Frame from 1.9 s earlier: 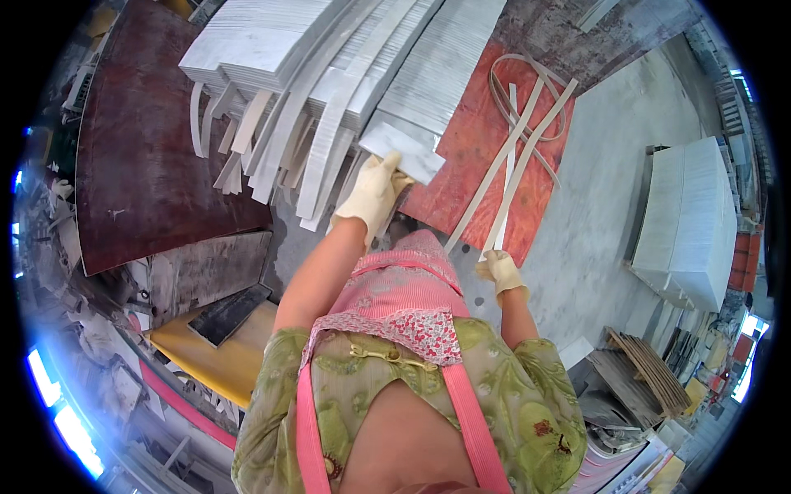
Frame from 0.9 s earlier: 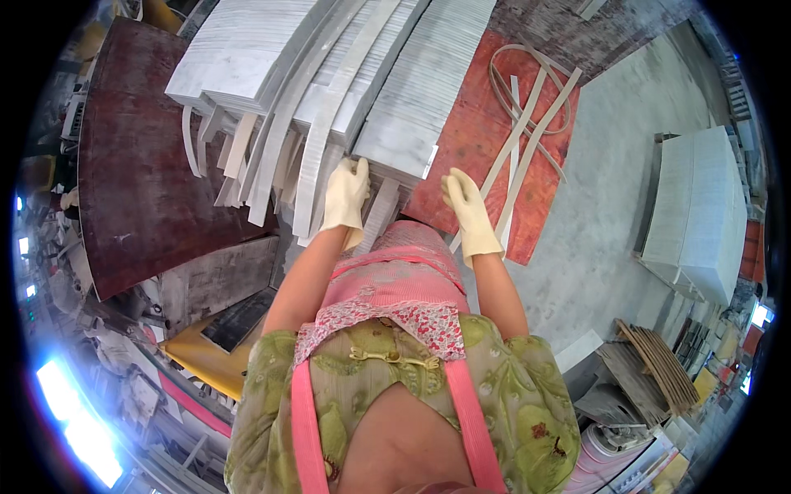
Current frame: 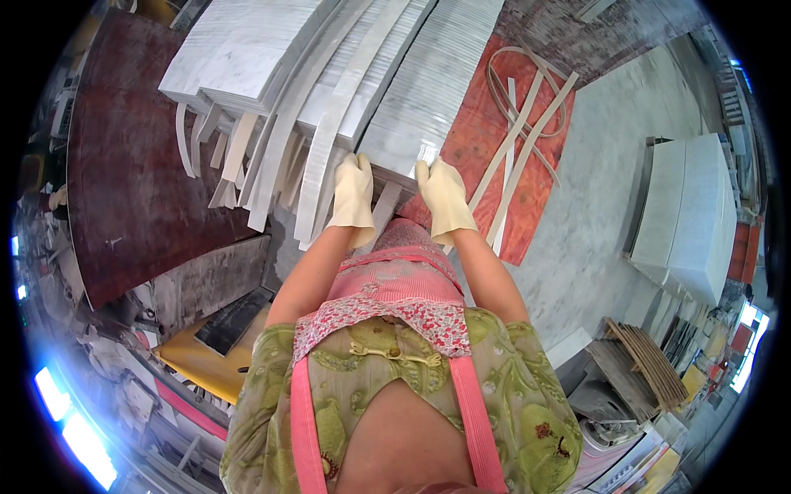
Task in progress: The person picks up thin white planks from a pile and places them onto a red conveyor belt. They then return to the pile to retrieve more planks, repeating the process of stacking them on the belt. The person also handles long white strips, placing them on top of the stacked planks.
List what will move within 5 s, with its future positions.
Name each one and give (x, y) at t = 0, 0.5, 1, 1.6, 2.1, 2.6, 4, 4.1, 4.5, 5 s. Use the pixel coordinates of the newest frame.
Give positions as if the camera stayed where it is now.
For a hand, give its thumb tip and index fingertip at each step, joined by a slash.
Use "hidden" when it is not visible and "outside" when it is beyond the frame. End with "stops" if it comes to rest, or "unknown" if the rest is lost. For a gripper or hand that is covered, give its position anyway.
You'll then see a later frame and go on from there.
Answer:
long beige strip: (508, 144) (508, 144) (508, 144) (508, 144) (508, 144) (508, 144) (479, 190) (483, 183) (526, 173) (498, 207)
long beige strip: (525, 152) (525, 152) (525, 152) (525, 152) (525, 152) (525, 152) (501, 198) (505, 195) (541, 185) (516, 221)
left hand: (362, 153)/(361, 165) (362, 161)/(367, 166) (375, 175)/(373, 175) (382, 190)/(386, 185) (423, 194)/(436, 185) (382, 226)/(396, 230) (443, 256)/(440, 259) (443, 256)/(441, 261) (473, 268)/(473, 273) (454, 370)/(443, 347)
right hand: (422, 161)/(433, 168) (416, 175)/(443, 157) (401, 171)/(414, 139) (410, 163)/(425, 131) (387, 192)/(379, 198) (459, 220)/(447, 226) (469, 263)/(465, 266) (468, 267)/(461, 269) (469, 283)/(454, 292) (540, 199)/(523, 189)

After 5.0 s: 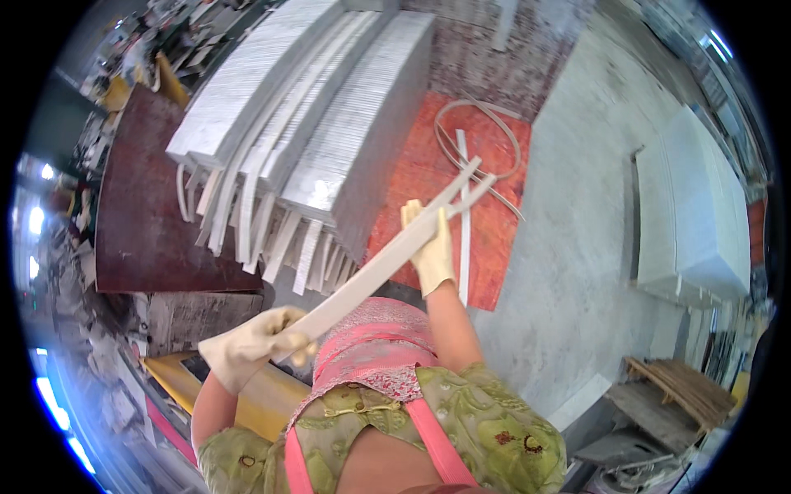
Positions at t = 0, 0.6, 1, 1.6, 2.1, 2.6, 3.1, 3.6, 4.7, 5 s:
long beige strip: (414, 231) (404, 158) (371, 93) (361, 115) (349, 113) (337, 126) stops
long beige strip: (421, 235) (407, 161) (378, 96) (365, 115) (373, 129) (397, 153) (452, 83) (374, 93) (358, 120) (354, 133)
left hand: (306, 344)/(318, 337) (275, 317)/(283, 315) (283, 263)/(288, 266) (284, 266)/(287, 274) (276, 246)/(289, 255) (272, 244)/(272, 245) (350, 175)/(331, 127) (305, 198)/(318, 209) (305, 220)/(314, 230) (306, 217)/(317, 227)
right hand: (450, 212)/(425, 204) (436, 77)/(434, 69) (383, 17)/(380, 13) (370, 84)/(366, 89) (390, 61)/(390, 66) (438, 24)/(421, 23) outside (378, 1)/outside (473, 263)/(473, 264) (491, 309)/(491, 310)

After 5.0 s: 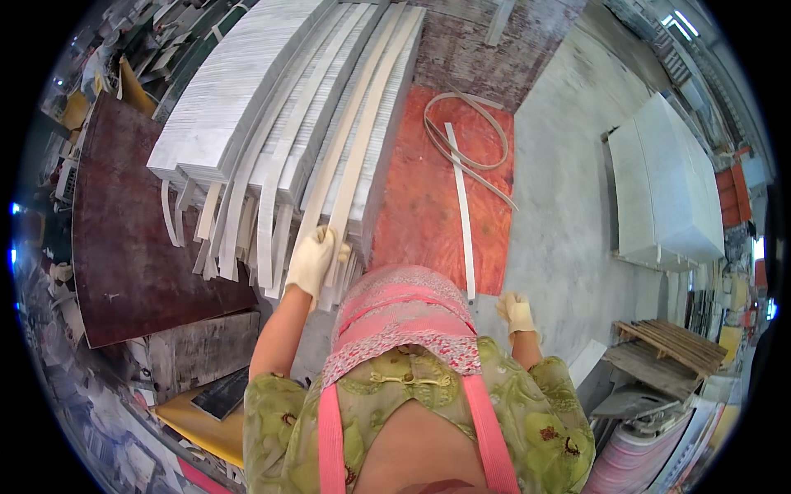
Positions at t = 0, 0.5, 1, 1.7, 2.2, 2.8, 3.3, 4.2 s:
long curled white strip: (430, 132) (430, 132) (430, 132) (430, 132) (430, 132) (435, 136) (478, 134) (494, 173)
left hand: (333, 227)/(342, 237) (337, 215)/(329, 227) (367, 173)/(367, 153) (389, 109)/(396, 98) (383, 110)/(391, 103) (386, 113)/(393, 105) (456, 144)/(446, 117) (412, 228)/(423, 169)
right hand: (506, 293)/(503, 294) (506, 330)/(501, 333) (502, 298)/(496, 300) (492, 239)/(489, 248) (476, 189)/(484, 182) (451, 190)/(450, 196) (473, 179)/(471, 190) (537, 121)/(505, 108)

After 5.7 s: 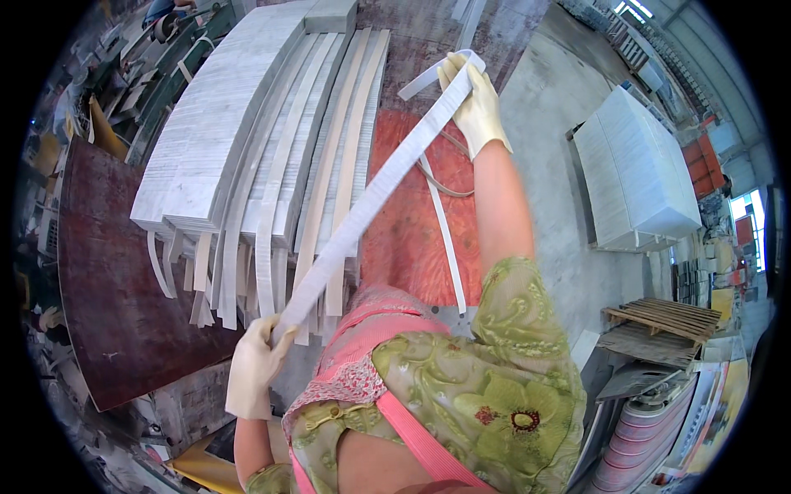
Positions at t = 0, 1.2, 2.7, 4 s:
long curled white strip: (402, 161) (426, 211) (450, 211) (425, 224)
left hand: (289, 331)/(284, 321) (281, 348)/(280, 341) (353, 324)/(356, 327) (388, 316)/(385, 317)
right hand: (474, 66)/(461, 59) (542, 114)/(535, 105) (526, 117)/(519, 113) (452, 217)/(452, 216)

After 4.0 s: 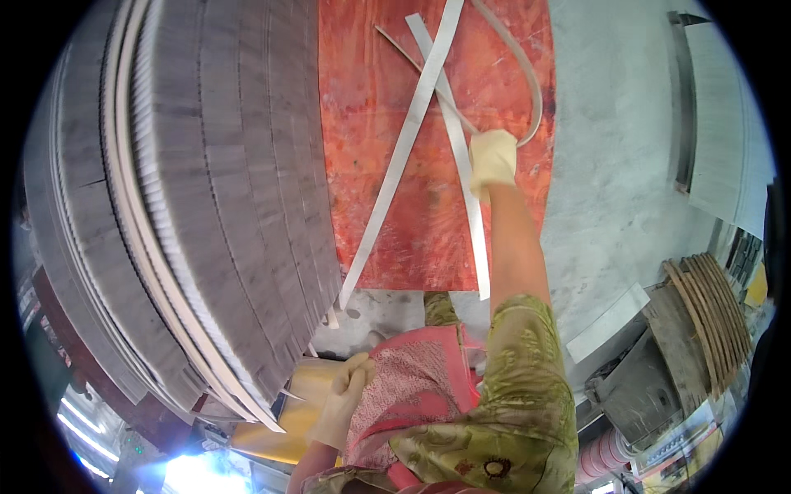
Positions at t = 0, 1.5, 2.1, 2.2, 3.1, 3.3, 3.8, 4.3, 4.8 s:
long curled beige strip: (531, 130) outside (238, 347) (227, 345) (211, 364) (197, 380) (211, 409) (214, 394) (268, 372)
left hand: (359, 371)/(361, 357) (276, 491)/(263, 467) (266, 447)/(241, 429) (257, 446)/(232, 430) (248, 446)/(231, 433) (243, 448)/(228, 434) (252, 439)/(237, 424) (257, 437)/(242, 422) (260, 430)/(244, 412)

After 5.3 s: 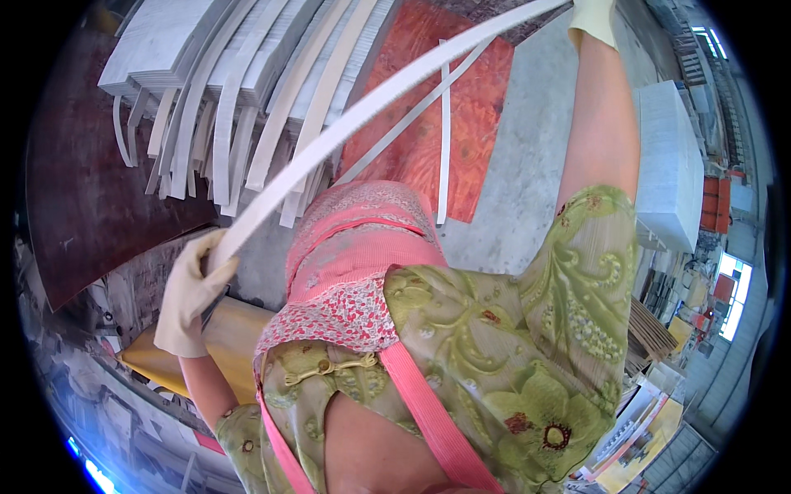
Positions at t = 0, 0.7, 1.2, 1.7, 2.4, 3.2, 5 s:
long curled beige strip: (389, 90) (413, 137) (372, 139) (368, 140) (372, 100) stops
shorter white strip: (445, 133) (445, 133) (436, 149) (430, 149) (451, 129) (531, 130) (623, 258)
left hand: (233, 263)/(225, 238) (306, 286)/(298, 275) (347, 216)/(334, 219) (341, 215)/(330, 217) (425, 205)/(425, 213) (241, 161)/(218, 124) unknown
right hand: outside (508, 16)/(516, 5) (431, 178)/(446, 179) (424, 178)/(427, 184) (439, 146)/(428, 145) (589, 48)/(567, 24) (691, 202)/(689, 163)

